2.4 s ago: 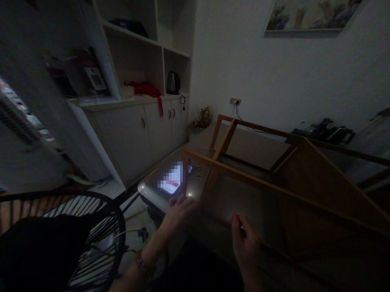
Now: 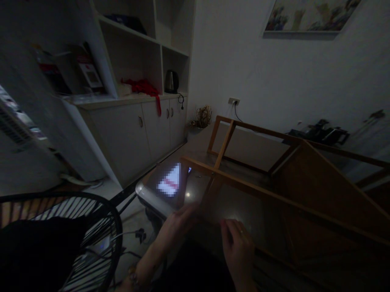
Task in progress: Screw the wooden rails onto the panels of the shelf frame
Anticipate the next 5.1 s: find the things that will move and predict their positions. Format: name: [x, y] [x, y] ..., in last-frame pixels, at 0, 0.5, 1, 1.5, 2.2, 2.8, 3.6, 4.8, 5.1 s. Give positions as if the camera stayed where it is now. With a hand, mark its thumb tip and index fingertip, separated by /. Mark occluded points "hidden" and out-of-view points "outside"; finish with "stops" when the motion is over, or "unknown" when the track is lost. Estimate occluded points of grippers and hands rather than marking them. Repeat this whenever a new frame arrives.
right hand: [223, 224]/[220, 227] [219, 232]/[214, 227] [204, 240]/[198, 231] [195, 240]/[189, 233] [194, 240]/[189, 234] [192, 241]/[188, 234] [190, 239]/[184, 233] stops

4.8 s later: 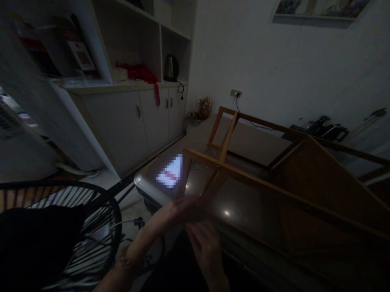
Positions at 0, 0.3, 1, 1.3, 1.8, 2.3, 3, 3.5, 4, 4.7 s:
left hand: [189, 213]/[198, 199] [188, 213]/[198, 199] [188, 213]/[197, 198] [188, 214]/[198, 198] [188, 213]/[198, 198] [187, 215]/[197, 203] [181, 225]/[187, 223] unknown
right hand: [191, 230]/[186, 227] [189, 230]/[185, 226] [189, 231]/[185, 226] [190, 230]/[186, 226] [187, 229]/[183, 226] [186, 228]/[183, 227] [187, 228]/[184, 229] [190, 227]/[190, 234] [193, 230]/[193, 234] [193, 228]/[186, 229]

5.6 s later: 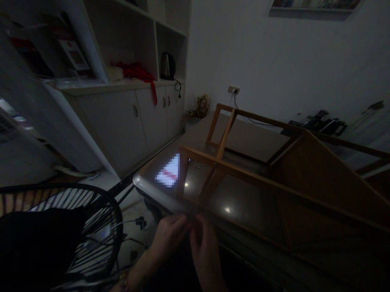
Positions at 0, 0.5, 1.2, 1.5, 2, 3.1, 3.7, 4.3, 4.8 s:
left hand: [188, 223]/[184, 230] [187, 225]/[187, 226] [185, 222]/[185, 228] [189, 225]/[186, 229] [195, 229]/[192, 229] [186, 227]/[190, 227] [189, 222]/[198, 222] [193, 222]/[196, 232] [195, 224]/[196, 230]
right hand: [194, 229]/[192, 218] [191, 230]/[189, 219] [192, 224]/[191, 216] [194, 227]/[189, 220] [197, 225]/[193, 217] [190, 227]/[188, 221] [189, 225]/[182, 212] [198, 229]/[196, 223] [200, 231]/[197, 229]

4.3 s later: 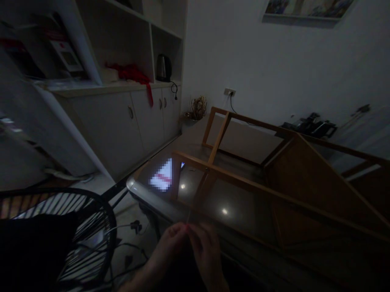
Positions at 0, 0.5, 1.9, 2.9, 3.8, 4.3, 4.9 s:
left hand: [187, 226]/[190, 237] [189, 229]/[190, 234] [185, 231]/[189, 230] [184, 231]/[185, 230] [179, 234]/[185, 229] [185, 232]/[192, 233] [182, 235]/[186, 236]
right hand: [192, 233]/[189, 227] [194, 236]/[191, 234] [186, 220]/[184, 228] [186, 216]/[183, 230] [187, 230]/[184, 232] [190, 231]/[187, 234] [191, 227]/[187, 231]

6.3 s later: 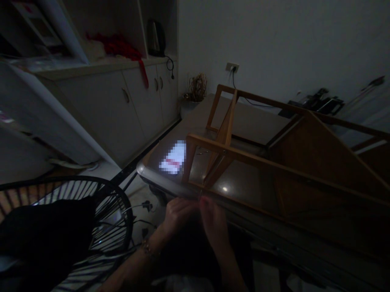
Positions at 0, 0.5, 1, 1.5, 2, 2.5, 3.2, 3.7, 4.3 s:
left hand: [195, 210]/[200, 207] [196, 207]/[199, 205] [196, 206]/[198, 198] [198, 205]/[199, 211] [200, 205]/[198, 212] [196, 204]/[194, 210] [196, 207]/[199, 204] [199, 209]/[202, 199] [195, 207]/[200, 199]
right hand: [201, 199]/[198, 201] [202, 203]/[198, 206] [200, 204]/[196, 203] [201, 205]/[194, 210] [202, 201]/[196, 206] [202, 201]/[197, 205] [201, 204]/[194, 204] [201, 203]/[194, 204] [202, 201]/[200, 202]

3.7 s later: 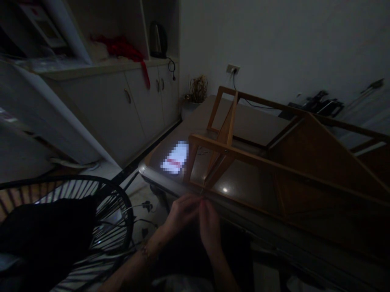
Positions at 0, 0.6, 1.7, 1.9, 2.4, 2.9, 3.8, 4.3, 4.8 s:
left hand: [200, 209]/[203, 199] [196, 207]/[201, 199] [198, 204]/[194, 208] [200, 205]/[196, 207] [198, 205]/[196, 206] [198, 205]/[193, 210] [196, 205]/[197, 206] [199, 206]/[197, 208] [199, 210]/[200, 207]
right hand: [203, 203]/[196, 203] [203, 201]/[201, 202] [200, 195]/[197, 204] [203, 195]/[199, 203] [199, 202]/[198, 207] [198, 201]/[200, 203] [195, 201]/[199, 204] [197, 202]/[199, 208] [200, 202]/[198, 206]

